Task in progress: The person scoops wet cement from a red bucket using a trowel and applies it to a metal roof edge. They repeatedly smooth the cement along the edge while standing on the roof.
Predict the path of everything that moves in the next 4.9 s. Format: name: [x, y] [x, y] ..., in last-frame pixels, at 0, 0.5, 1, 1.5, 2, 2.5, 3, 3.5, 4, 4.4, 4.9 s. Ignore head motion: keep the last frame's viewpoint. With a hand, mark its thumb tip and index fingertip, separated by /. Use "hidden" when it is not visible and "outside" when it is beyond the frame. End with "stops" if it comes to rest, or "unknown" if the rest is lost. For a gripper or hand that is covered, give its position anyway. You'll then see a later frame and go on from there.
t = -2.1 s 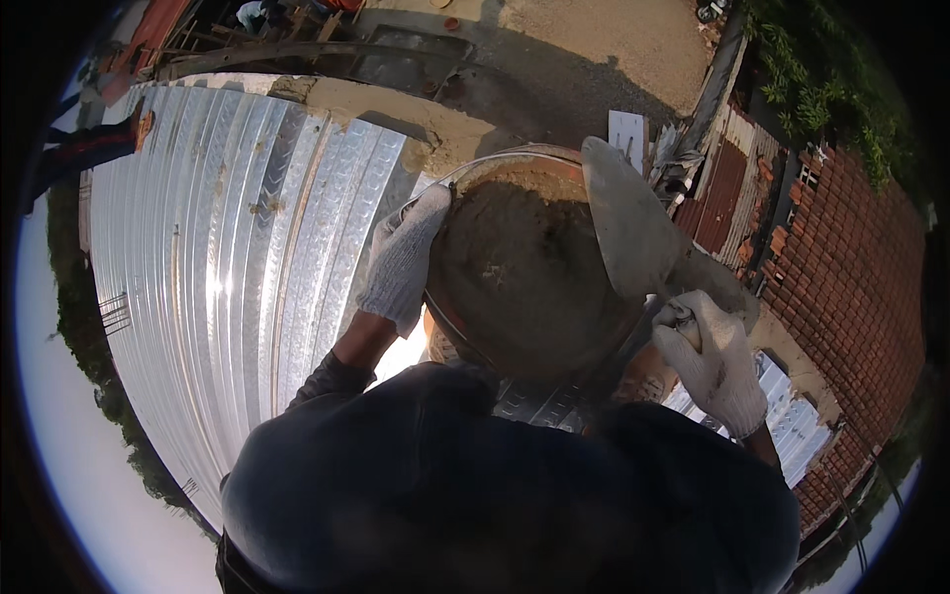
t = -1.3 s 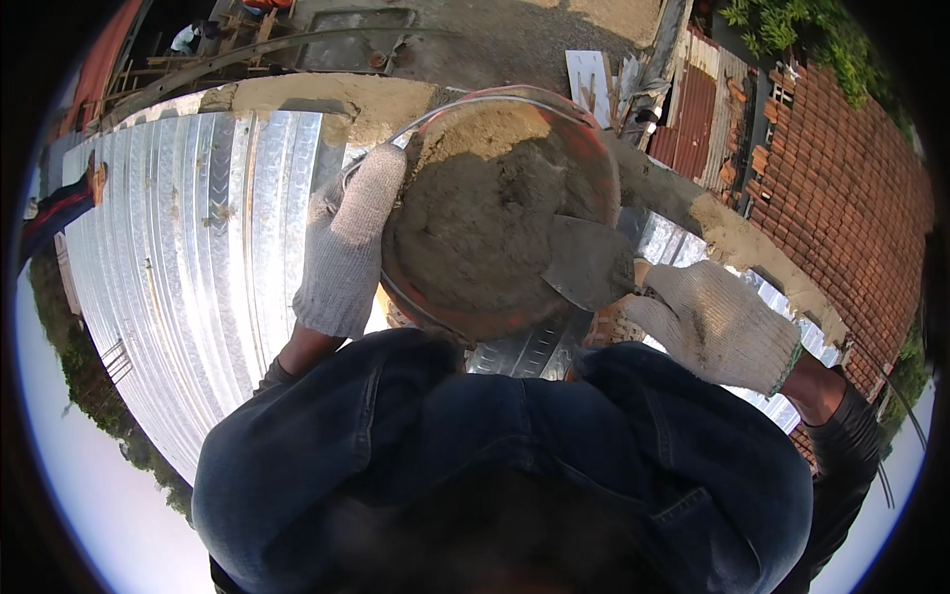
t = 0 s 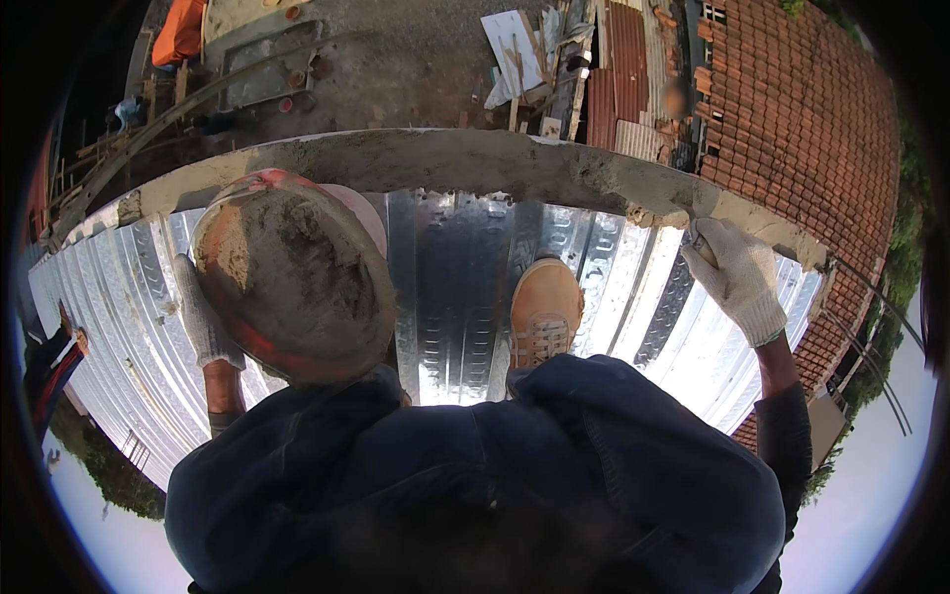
red bucket of cement: [294, 276] [281, 286] [293, 274] [287, 274] [288, 270] [288, 270] [287, 274] [313, 272] [315, 265] [290, 270] [283, 273]
pointed steel trowel: [653, 200] [611, 221] [645, 205] [615, 208] [638, 207] [663, 208] [649, 206] [614, 236] [665, 228] [646, 212] [614, 193]
left hand: [186, 270]/[197, 255] [177, 268]/[201, 256] [182, 264]/[199, 250] [182, 262]/[202, 251] [184, 259]/[203, 248] [180, 260]/[202, 246] [183, 262]/[202, 248] [190, 256]/[217, 267] [191, 255]/[217, 251] [182, 261]/[196, 247] [180, 262]/[198, 249]
right hand: [694, 251]/[701, 234] [669, 292]/[666, 271] [725, 260]/[714, 236] [699, 260]/[686, 240] [694, 254]/[686, 237] [708, 258]/[703, 239] [690, 260]/[686, 247] [620, 329]/[618, 312] [665, 288]/[666, 264] [676, 268]/[677, 257] [654, 232]/[649, 209]

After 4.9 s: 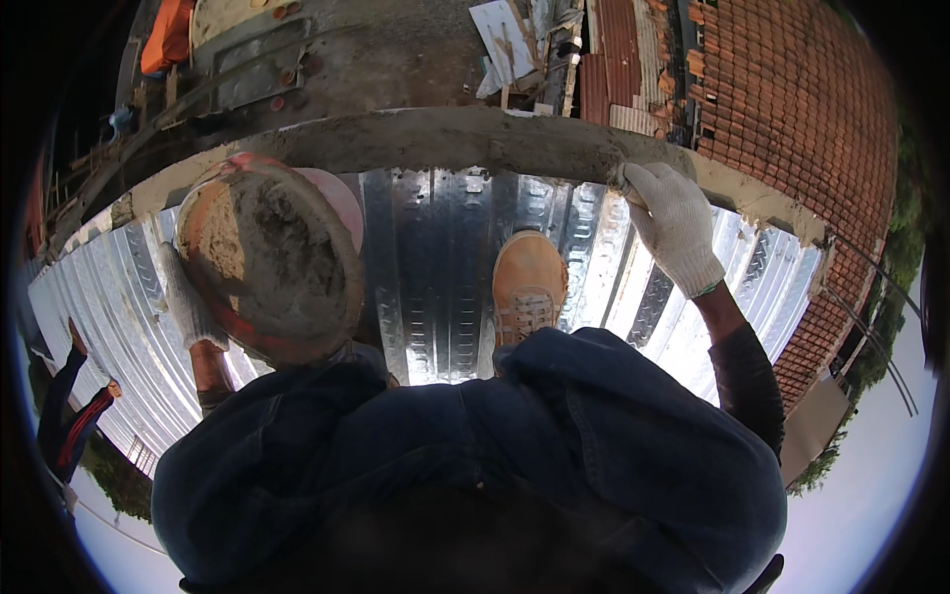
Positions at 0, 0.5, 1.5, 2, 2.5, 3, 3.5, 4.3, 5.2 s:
red bucket of cement: [270, 260] [276, 257] [261, 255] [260, 260] [304, 256] [311, 258] [292, 239] [256, 262] [264, 261]
pointed steel trowel: [594, 160] [609, 174] [666, 187] [545, 172] [352, 191] [371, 273] [391, 272] [740, 208] [755, 217]
left hand: [169, 254]/[187, 242] [172, 250]/[190, 237] [169, 260]/[182, 245] [165, 253]/[188, 238] [184, 267]/[202, 240] [214, 272]/[220, 242] [183, 256]/[200, 235] [160, 264]/[189, 256] [172, 260]/[186, 255]
right hand: [639, 199]/[632, 175] [663, 219]/[655, 207] [703, 252]/[703, 235] [602, 252]/[619, 235] [497, 260]/[471, 202] [438, 328]/[460, 300] [502, 336]/[508, 295] [776, 268]/[779, 253] [780, 274]/[784, 269]

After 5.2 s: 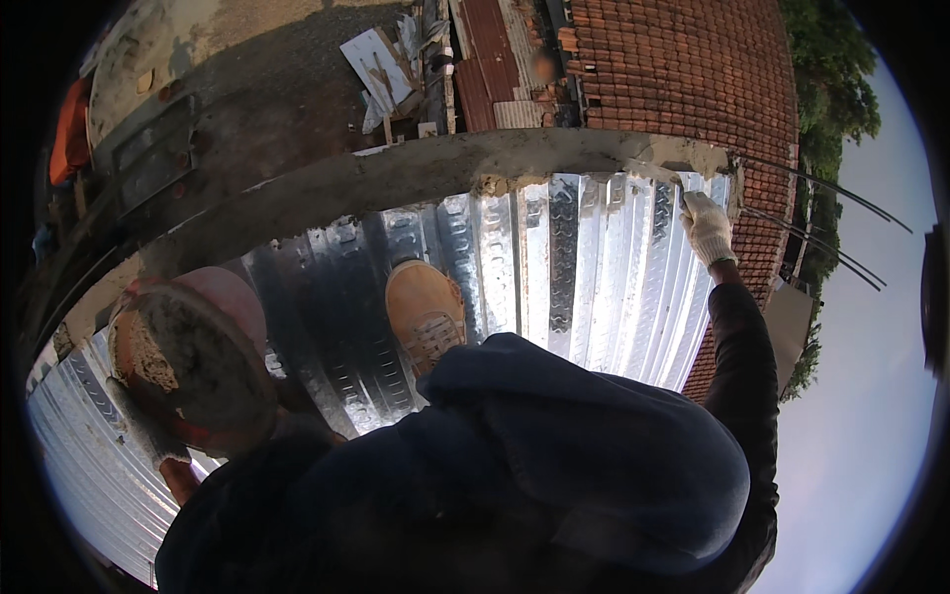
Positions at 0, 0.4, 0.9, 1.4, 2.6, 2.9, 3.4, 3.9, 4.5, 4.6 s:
pointed steel trowel: [641, 168] [653, 178] [649, 164] [605, 161] [568, 192] [610, 196] [562, 204] [522, 194] [488, 191] [483, 189]
right hand: [684, 212]/[686, 205] [699, 211]/[697, 205] [680, 211]/[686, 202] [661, 187]/[661, 179] [565, 266]/[580, 266] [585, 260]/[591, 258] [522, 264]/[533, 259] [426, 370]/[438, 356] [496, 286]/[507, 271] [525, 269]/[531, 252]

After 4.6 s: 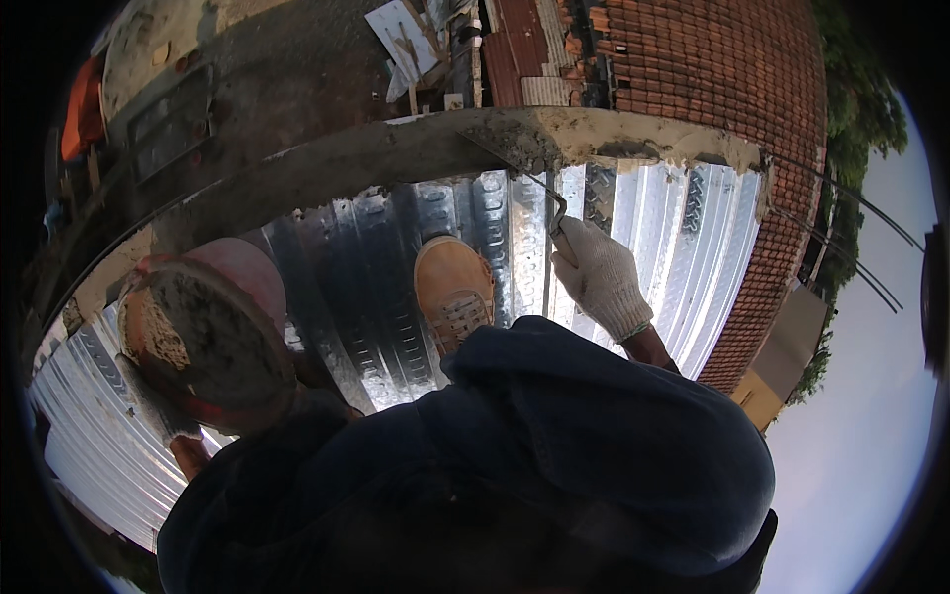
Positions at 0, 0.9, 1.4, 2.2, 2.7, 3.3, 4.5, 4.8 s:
pointed steel trowel: [520, 168] [565, 146] [511, 166] [505, 158] [544, 138] [568, 196] [508, 154] [482, 150]
right hand: [558, 252]/[565, 235] [626, 188]/[620, 173] [591, 194]/[589, 188] [605, 178]/[600, 171] [607, 171]/[600, 154] [545, 264]/[550, 266] [594, 192]/[601, 186] [569, 188]/[577, 177]

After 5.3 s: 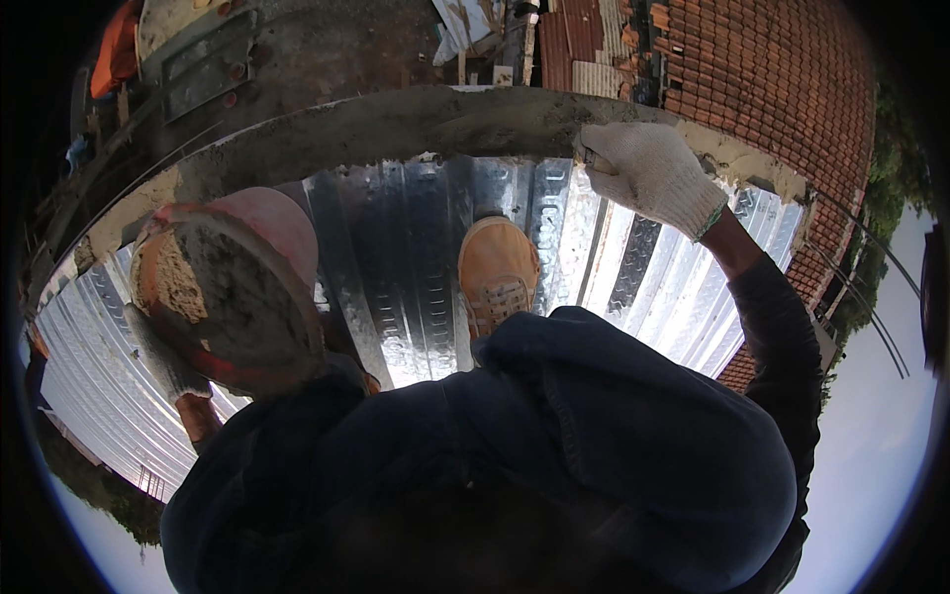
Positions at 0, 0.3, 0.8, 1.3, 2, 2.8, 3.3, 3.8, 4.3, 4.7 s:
pointed steel trowel: [517, 144] [507, 145] [517, 136] [457, 126] [566, 116] [438, 141] [502, 118] [586, 139] [569, 152] [570, 147]
left hand: [129, 316]/[146, 300] [130, 313]/[148, 298] [131, 310]/[151, 293] [129, 309]/[150, 293] [132, 307]/[154, 287] [133, 304]/[157, 283] [133, 298]/[157, 282] [130, 304]/[156, 283] [129, 305]/[157, 279] [132, 300]/[149, 284]
right hand: [598, 167]/[606, 156] [595, 209]/[601, 195] [604, 180]/[607, 166] [541, 94]/[519, 89] [628, 140]/[619, 119] [459, 62]/[475, 63] [570, 50]/[551, 22] [613, 170]/[615, 157] [638, 196]/[644, 192] [643, 194]/[648, 187]

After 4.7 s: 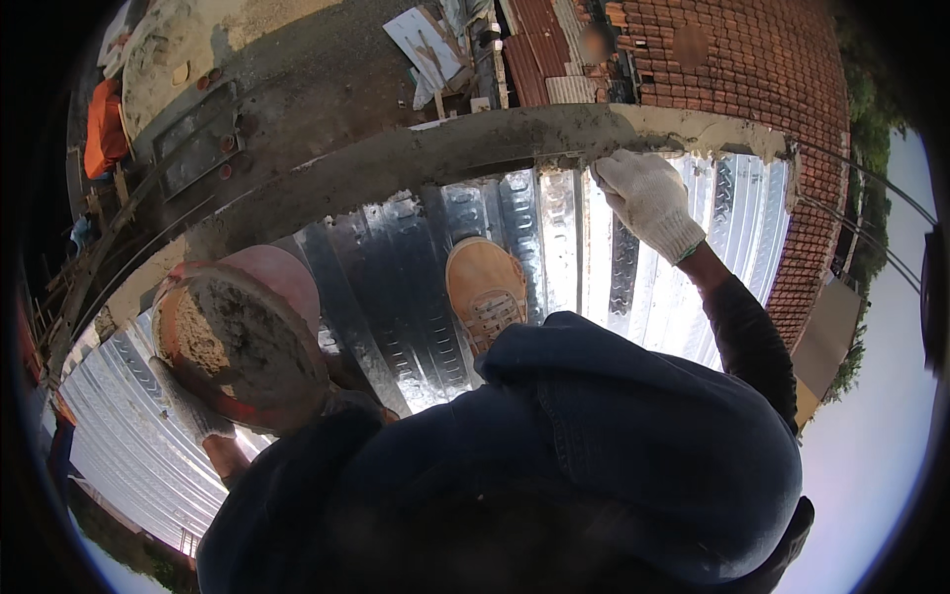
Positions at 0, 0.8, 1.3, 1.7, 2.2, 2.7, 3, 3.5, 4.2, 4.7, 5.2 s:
red bucket of cement: [240, 342] [235, 341] [234, 342] [237, 339] [228, 344] [242, 352] [250, 367] [286, 350] [280, 328] [255, 326] [241, 346]
pointed steel trowel: [527, 159] [701, 152] [664, 151] [631, 174] [679, 178] [594, 191] [560, 187] [572, 129] [327, 132] [223, 150] [254, 134]
left hand: [157, 367]/[171, 353] [158, 369]/[166, 354] [158, 370]/[164, 354] [161, 367]/[168, 353] [159, 373]/[155, 357] [162, 378]/[168, 368] [177, 390]/[162, 385] [182, 382]/[193, 369] [184, 364]/[207, 345] [217, 372]/[238, 351] [201, 364]/[211, 330]
right hand: [607, 185]/[610, 177] [732, 205]/[736, 202] [735, 200]/[736, 195] [702, 218]/[701, 214] [661, 240]/[664, 245] [596, 267]/[606, 265] [568, 270]/[579, 271] [565, 216]/[569, 215] [383, 225]/[384, 218] [300, 237]/[311, 224] [317, 212]/[333, 207]

